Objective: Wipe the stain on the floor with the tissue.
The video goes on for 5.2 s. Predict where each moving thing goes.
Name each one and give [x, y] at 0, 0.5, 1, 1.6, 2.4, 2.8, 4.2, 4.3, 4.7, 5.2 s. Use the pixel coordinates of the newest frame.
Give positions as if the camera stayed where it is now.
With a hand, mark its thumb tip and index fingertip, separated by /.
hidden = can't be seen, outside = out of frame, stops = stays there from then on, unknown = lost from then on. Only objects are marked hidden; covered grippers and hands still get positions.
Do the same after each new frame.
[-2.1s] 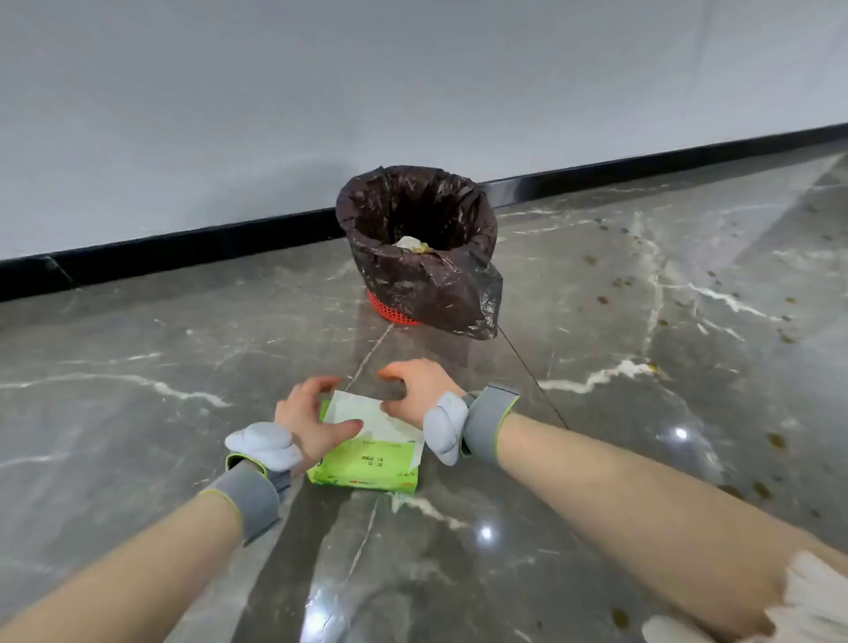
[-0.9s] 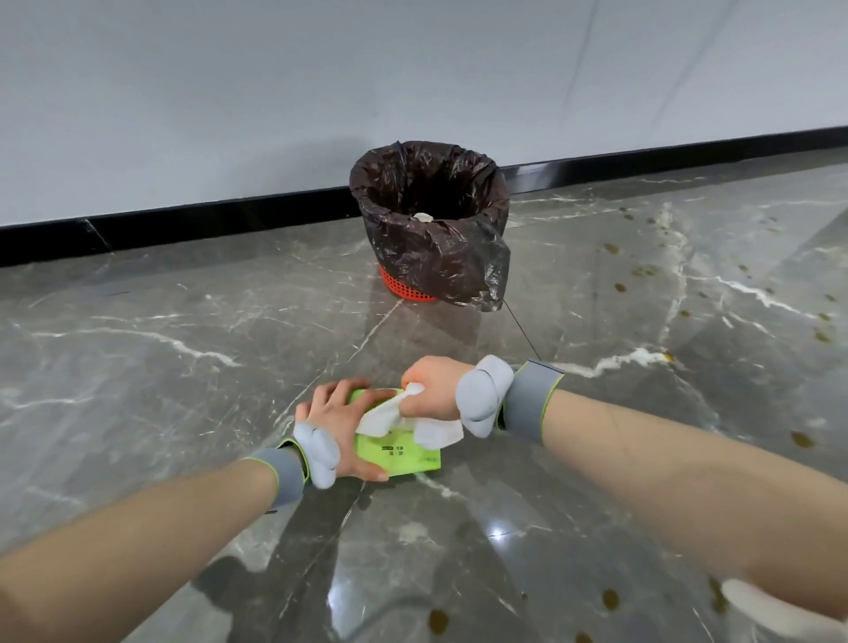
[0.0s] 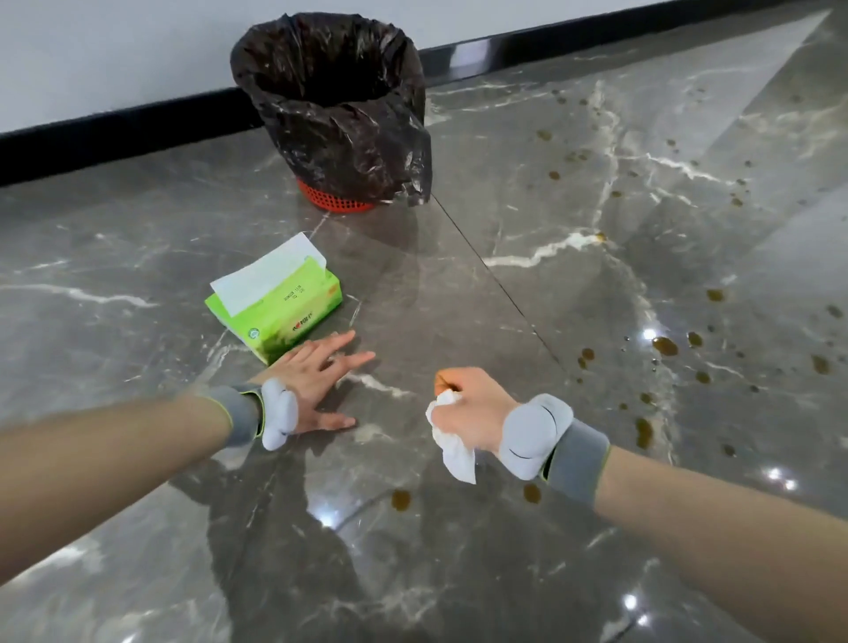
white tissue: [452, 435] [380, 504] [388, 505] [398, 479] [394, 510] [426, 453] [568, 437] [584, 425] [533, 444] [491, 507]
left hand: [354, 426]/[376, 349] [405, 381]/[416, 337] [405, 383]/[414, 342] [407, 385]/[414, 340] [403, 384]/[417, 336] [403, 384]/[417, 337] [403, 382]/[415, 332] [404, 382]/[416, 332] [410, 389]/[412, 336] [408, 388]/[410, 337]
right hand: [442, 418]/[445, 412] [400, 514]/[371, 490] [411, 552]/[376, 511] [425, 513]/[387, 488] [435, 534]/[385, 505] [439, 473]/[427, 460] [577, 470]/[561, 439] [594, 455]/[584, 423] [547, 478]/[532, 454] [512, 529]/[484, 517]

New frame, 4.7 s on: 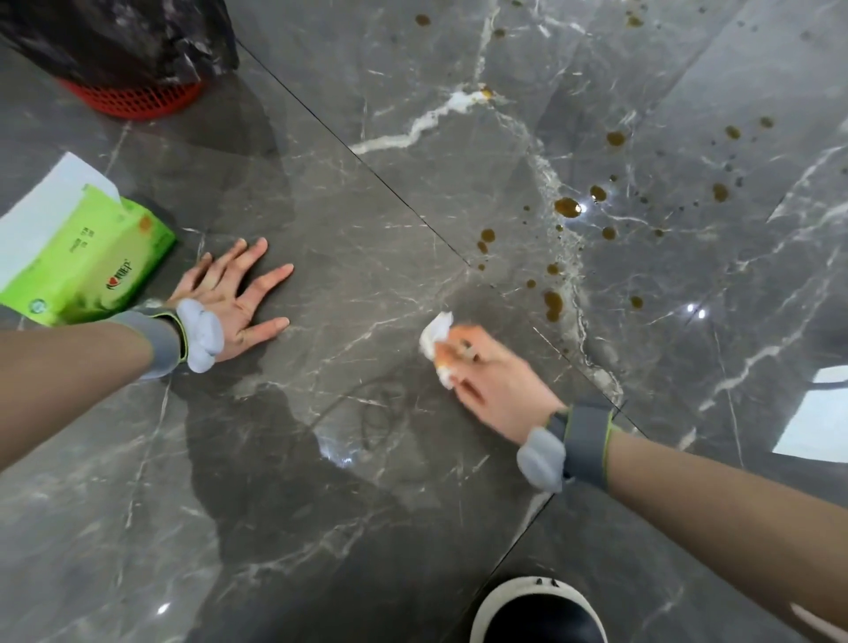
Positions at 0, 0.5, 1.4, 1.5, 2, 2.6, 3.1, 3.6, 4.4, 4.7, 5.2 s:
white tissue: [440, 345] [402, 423] [472, 324] [457, 335] [473, 233] [480, 266] [571, 285] [598, 270] [442, 302] [604, 292] [535, 335]
left hand: [284, 321]/[282, 258] [282, 320]/[280, 260] [345, 301]/[347, 249] [384, 279]/[384, 223] [414, 266]/[406, 214] stops
right hand: [458, 376]/[440, 356] [424, 439]/[396, 434] [477, 328]/[463, 309] [463, 344]/[447, 336] [478, 244]/[466, 228] [492, 285]/[479, 288] [576, 295]/[555, 278] [601, 288]/[591, 262] [463, 329]/[440, 307] [608, 313]/[599, 281] [575, 368]/[533, 332]

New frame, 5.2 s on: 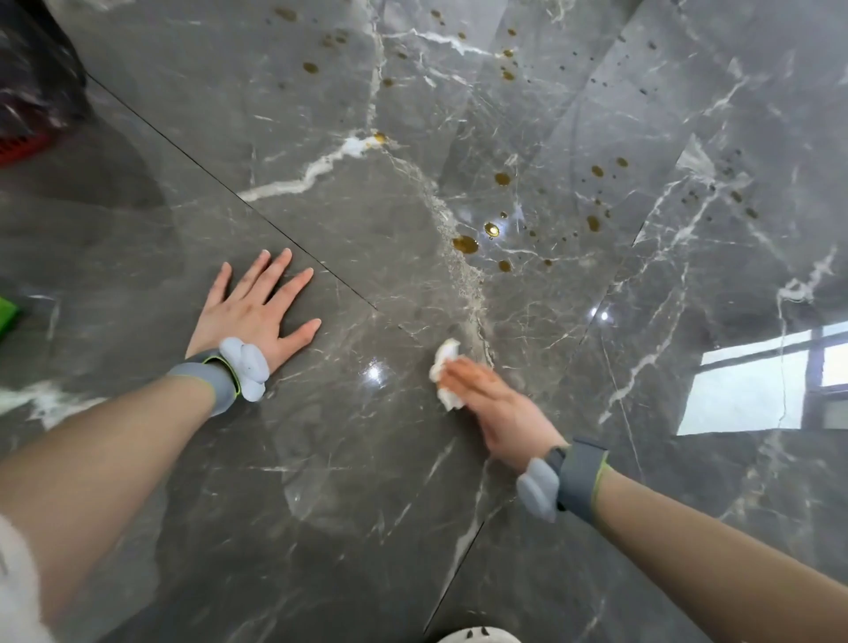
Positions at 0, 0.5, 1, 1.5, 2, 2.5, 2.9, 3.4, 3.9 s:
white tissue: [447, 373] [392, 382] [409, 268] [438, 229] [468, 216] [555, 232] [340, 318] [373, 337] [422, 301]
right hand: [487, 401]/[445, 369] [436, 407]/[389, 378] [441, 301]/[405, 260] [456, 264]/[432, 213] [473, 247]/[462, 203] [554, 262]/[553, 224] [388, 343]/[329, 304] [416, 356]/[364, 341] [422, 304]/[421, 299]

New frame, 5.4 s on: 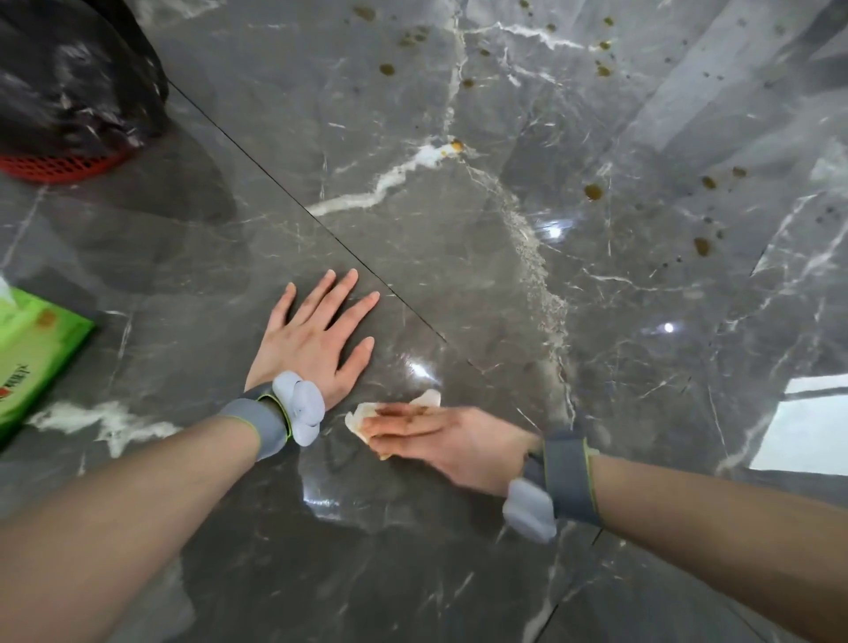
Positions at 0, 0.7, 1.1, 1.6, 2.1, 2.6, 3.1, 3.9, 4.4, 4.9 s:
white tissue: [384, 422] [574, 318] [470, 360] [434, 292] [440, 230] [456, 123] [398, 110] [379, 50] [386, 69] [395, 112]
left hand: [367, 337]/[370, 293] [372, 336]/[373, 293] [367, 336]/[368, 293] [374, 340]/[374, 300] [359, 220]/[332, 176] [359, 224]/[336, 192] [358, 227]/[334, 192] [360, 232]/[334, 183] [361, 235]/[336, 188] [357, 227]/[334, 193]
right hand: [423, 438]/[375, 438] [586, 352]/[563, 321] [506, 385]/[470, 371] [472, 307]/[436, 290] [454, 254]/[434, 230] [465, 153]/[454, 121] [412, 144]/[393, 109] [403, 66]/[382, 51] [407, 84]/[387, 66] [420, 127]/[398, 113]

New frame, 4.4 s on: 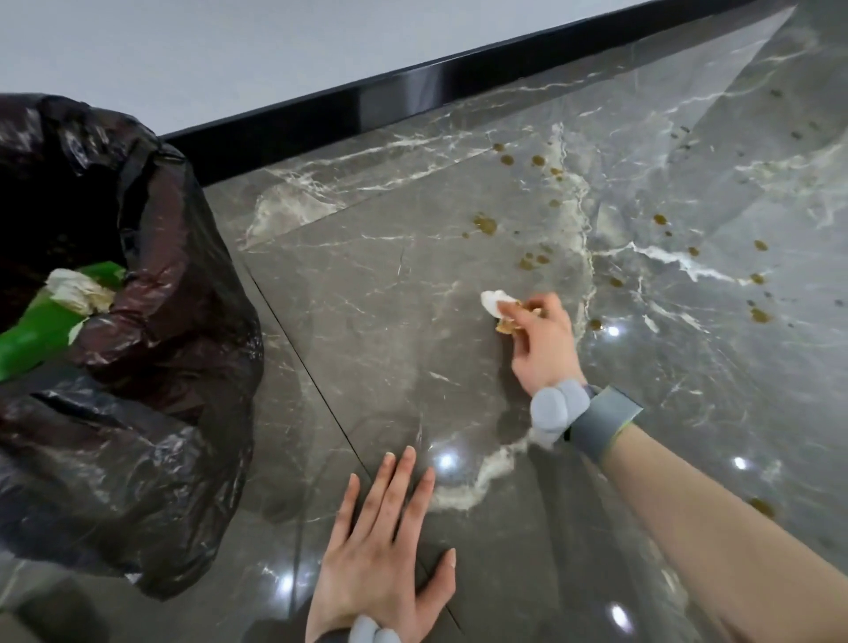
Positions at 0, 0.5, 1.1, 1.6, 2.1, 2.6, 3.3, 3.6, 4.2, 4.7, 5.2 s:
white tissue: [504, 310] [508, 368] [514, 499] [578, 513] outside [815, 621] [799, 496] [698, 519] [810, 535] [769, 497] [790, 493]
left hand: [450, 562]/[426, 473] [447, 550]/[422, 475] [450, 552]/[431, 476] [458, 563]/[428, 475] [517, 557]/[477, 477] [676, 562]/[651, 484] [666, 572]/[630, 499] [665, 574]/[631, 499] [670, 573]/[632, 498] [668, 574]/[631, 501] [695, 566]/[634, 499]
right hand: [526, 334]/[504, 305] [537, 395]/[511, 370] [550, 530]/[518, 501] [609, 553]/[581, 504] outside outside/[825, 614] [819, 542]/[798, 500] [731, 581]/[692, 531] [828, 583]/[807, 544] [794, 550]/[767, 502] [811, 543]/[789, 491]

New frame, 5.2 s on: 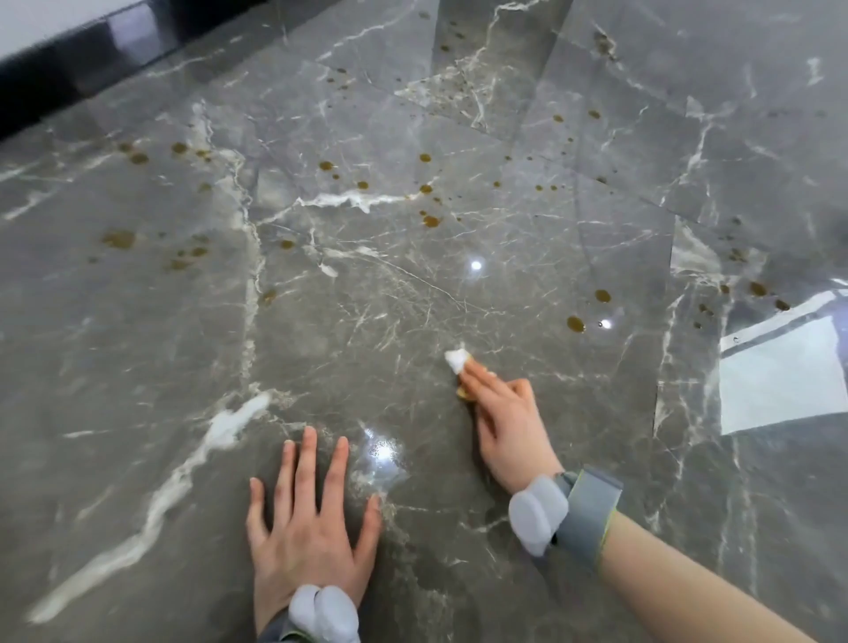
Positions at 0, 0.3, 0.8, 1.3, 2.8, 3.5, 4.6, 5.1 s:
white tissue: [460, 367] [427, 404] [436, 384] [342, 386] [568, 319] [404, 401] [507, 330] [507, 322]
left hand: [370, 483]/[338, 443] [372, 488]/[341, 446] [373, 484]/[342, 442] [370, 482]/[339, 440] [375, 484]/[341, 444] [369, 501]/[337, 449] [370, 497]/[337, 444] [373, 493]/[333, 441]
right hand: [483, 401]/[460, 366] [464, 440]/[427, 413] [475, 415]/[435, 393] [393, 406]/[347, 395] [583, 345]/[567, 317] [445, 435]/[409, 407] [518, 367]/[511, 335] [516, 369]/[504, 332]

